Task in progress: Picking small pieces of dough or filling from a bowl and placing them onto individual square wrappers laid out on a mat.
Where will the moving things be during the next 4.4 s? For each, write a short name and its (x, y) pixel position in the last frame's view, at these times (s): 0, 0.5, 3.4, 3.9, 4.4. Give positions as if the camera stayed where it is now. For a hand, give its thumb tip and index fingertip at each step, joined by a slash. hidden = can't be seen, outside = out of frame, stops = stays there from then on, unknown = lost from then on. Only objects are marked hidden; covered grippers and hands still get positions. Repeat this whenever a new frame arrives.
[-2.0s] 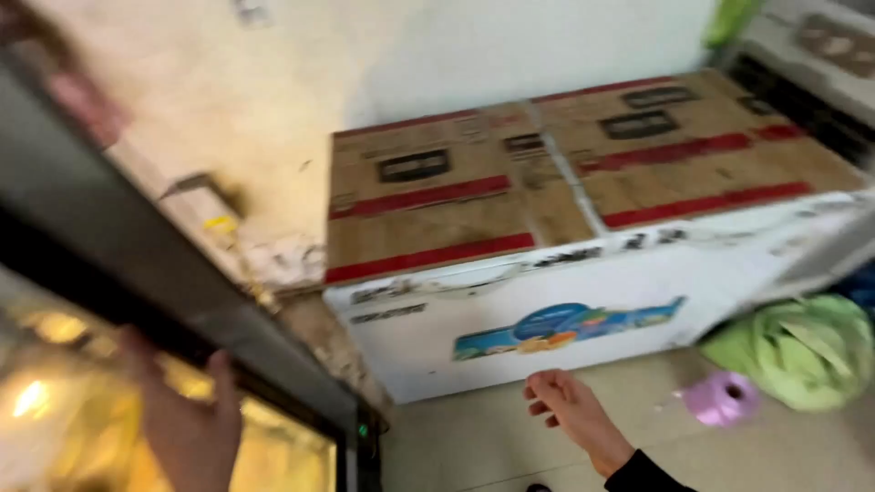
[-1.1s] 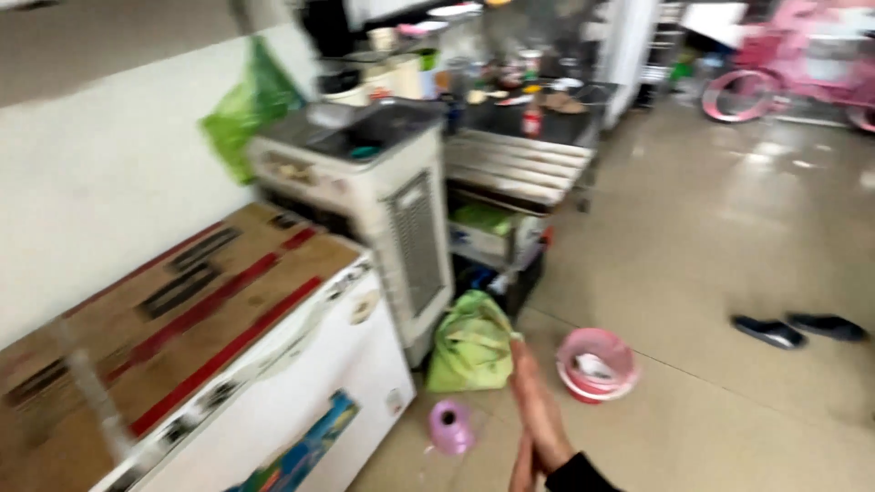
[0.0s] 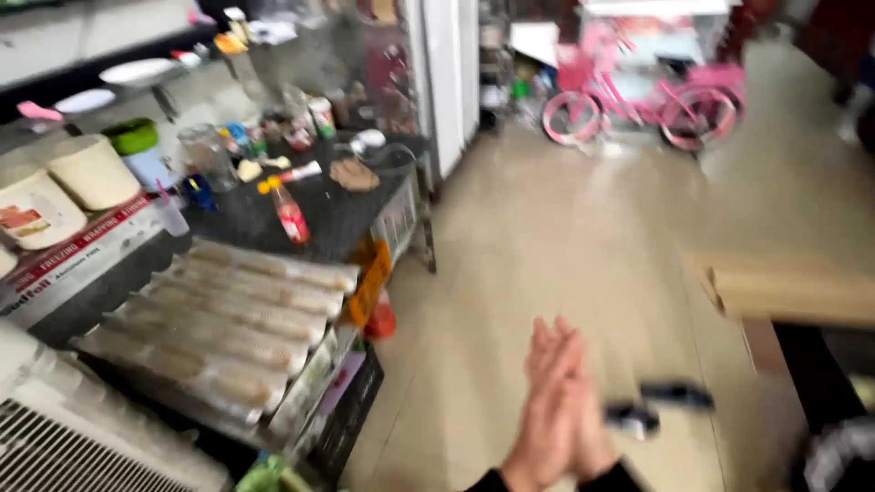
left hand: (572, 393)/(575, 348) (452, 295)/(446, 268) (30, 209)/(24, 214) unknown
right hand: (568, 351)/(535, 330) (433, 270)/(429, 277) (240, 254)/(238, 261) (363, 122)/(364, 125) (678, 121)/(714, 146)

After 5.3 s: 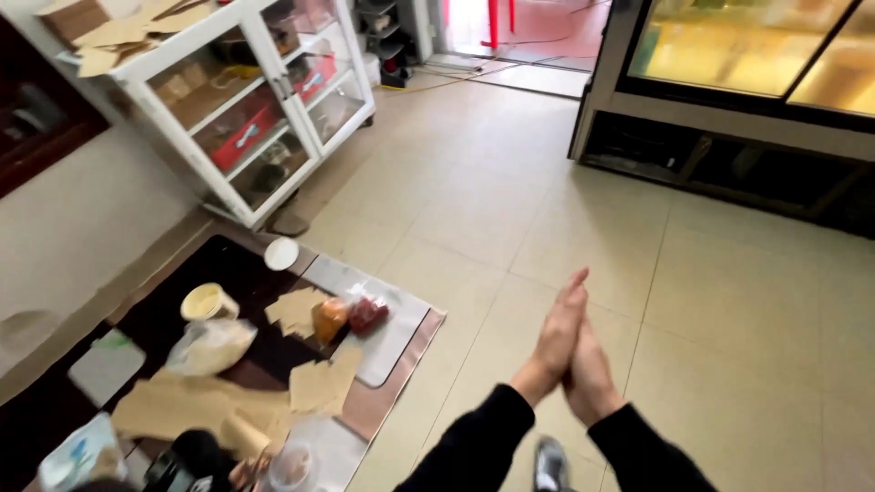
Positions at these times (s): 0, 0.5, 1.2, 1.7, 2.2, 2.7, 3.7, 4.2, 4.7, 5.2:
left hand: (582, 296)/(587, 272) (684, 72)/(664, 62) (511, 17)/(493, 30) outside outside outside outside outside (13, 192)/(33, 200) (101, 231)/(118, 235)
right hand: (586, 306)/(567, 287) (652, 98)/(625, 99) (486, 23)/(470, 46) outside outside/(86, 1) outside outside outside outside (27, 293)/(38, 298)

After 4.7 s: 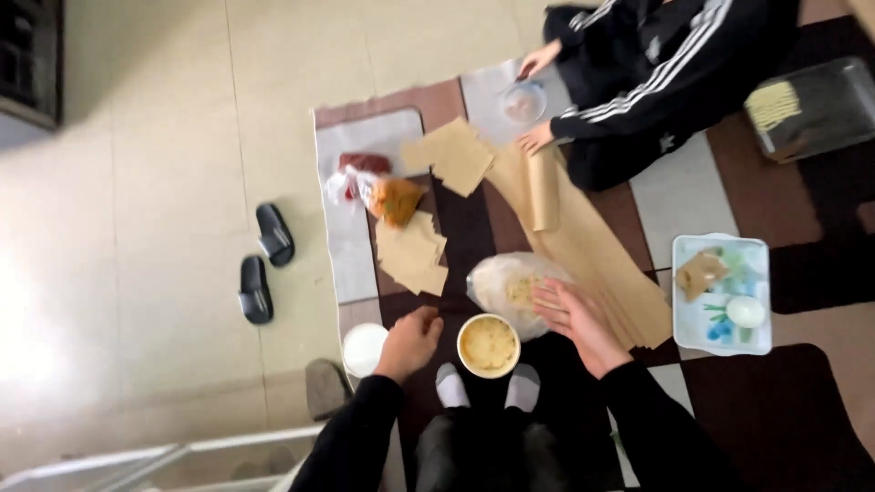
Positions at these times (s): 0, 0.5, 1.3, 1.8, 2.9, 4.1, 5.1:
white tub of shredded cheese: (488, 346) (488, 346) (457, 319) (461, 308) (459, 319) (470, 314) (464, 343)
clump of shredded cheese: hidden hidden hidden hidden hidden (509, 252) (458, 318)
left hand: (441, 321)/(437, 313) (443, 331)/(438, 326) (435, 302)/(437, 292) (440, 302)/(440, 277) (436, 306)/(445, 286) (441, 305)/(438, 292) (456, 323)/(455, 312)
right hand: (563, 282)/(550, 278) (539, 279)/(538, 281) (502, 280)/(499, 272) (511, 291)/(513, 284) (528, 296)/(540, 301) (512, 263)/(513, 260) (462, 323)/(460, 315)

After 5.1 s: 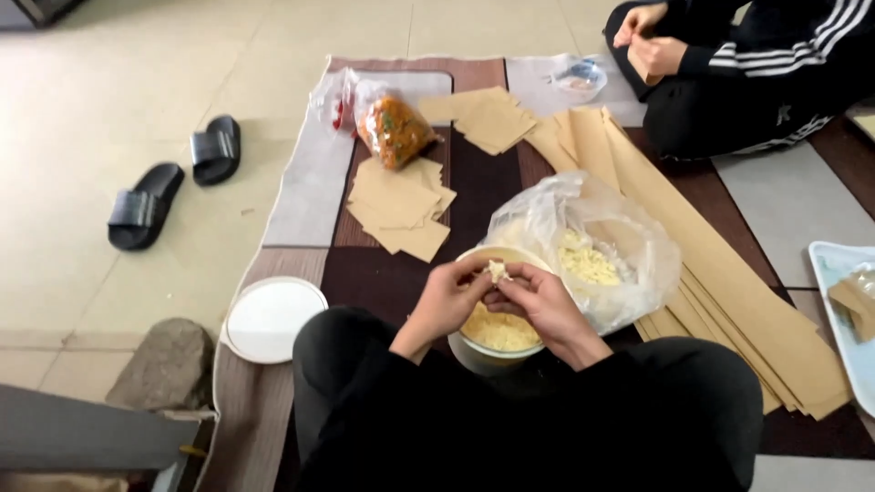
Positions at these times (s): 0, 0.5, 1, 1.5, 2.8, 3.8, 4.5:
clump of shredded cheese: (496, 271) (506, 283) (499, 285) (503, 281) (495, 282) (515, 279) (503, 291)
left hand: (489, 280)/(495, 255) (488, 276)/(490, 266) (488, 266)/(495, 264) (490, 279)/(490, 257) (488, 278)/(490, 279) (493, 284)/(490, 274) (504, 295)/(500, 275)

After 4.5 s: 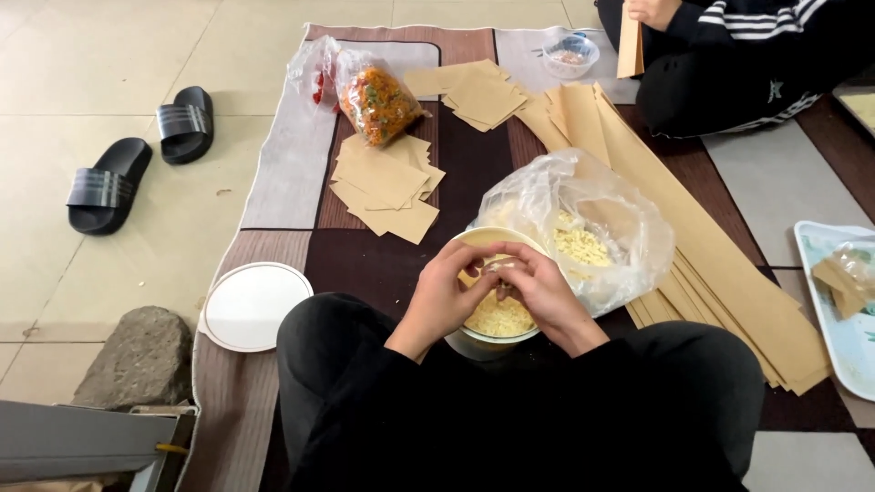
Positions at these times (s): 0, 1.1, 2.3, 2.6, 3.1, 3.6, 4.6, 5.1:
clump of shredded cheese: (492, 272) (501, 278) (490, 273) (488, 269) (487, 267) (504, 268) (513, 261) (521, 273)
left hand: (493, 276)/(490, 256) (467, 252)/(467, 253) (471, 258)/(472, 256) (479, 265)/(479, 257) (480, 267)/(479, 267) (456, 242)/(460, 242) (464, 251)/(467, 254) (486, 270)/(480, 274)
right hand: (500, 274)/(495, 248) (502, 268)/(491, 250) (494, 271)/(489, 273) (494, 270)/(489, 274) (492, 271)/(489, 267) (504, 261)/(503, 262) (512, 258)/(508, 262) (521, 250)/(503, 256)

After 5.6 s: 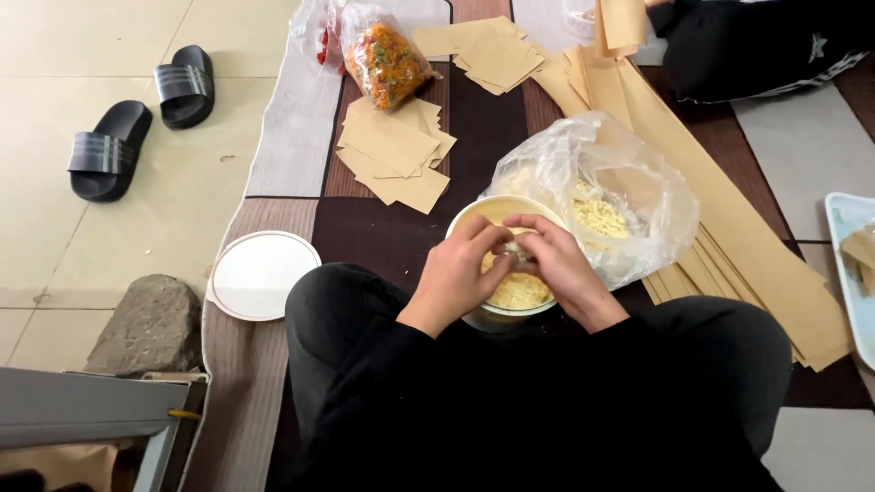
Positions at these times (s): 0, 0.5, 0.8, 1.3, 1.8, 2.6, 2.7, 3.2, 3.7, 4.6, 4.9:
left hand: (510, 259)/(508, 242) (505, 246)/(504, 240) (514, 262)/(503, 253) (500, 241)/(499, 244) (498, 238)/(496, 238) (493, 241)/(490, 244) (492, 240)/(489, 244) (495, 241)/(493, 240) (495, 244)/(492, 241) (475, 232)/(476, 228) (468, 227)/(471, 226)
right hand: (523, 240)/(509, 223) (523, 236)/(513, 222) (522, 234)/(512, 222) (523, 234)/(511, 226) (514, 233)/(509, 238) (513, 232)/(507, 239) (513, 231)/(506, 238) (507, 237)/(502, 242) (502, 241)/(499, 246) (508, 242)/(507, 247) (514, 235)/(514, 244)

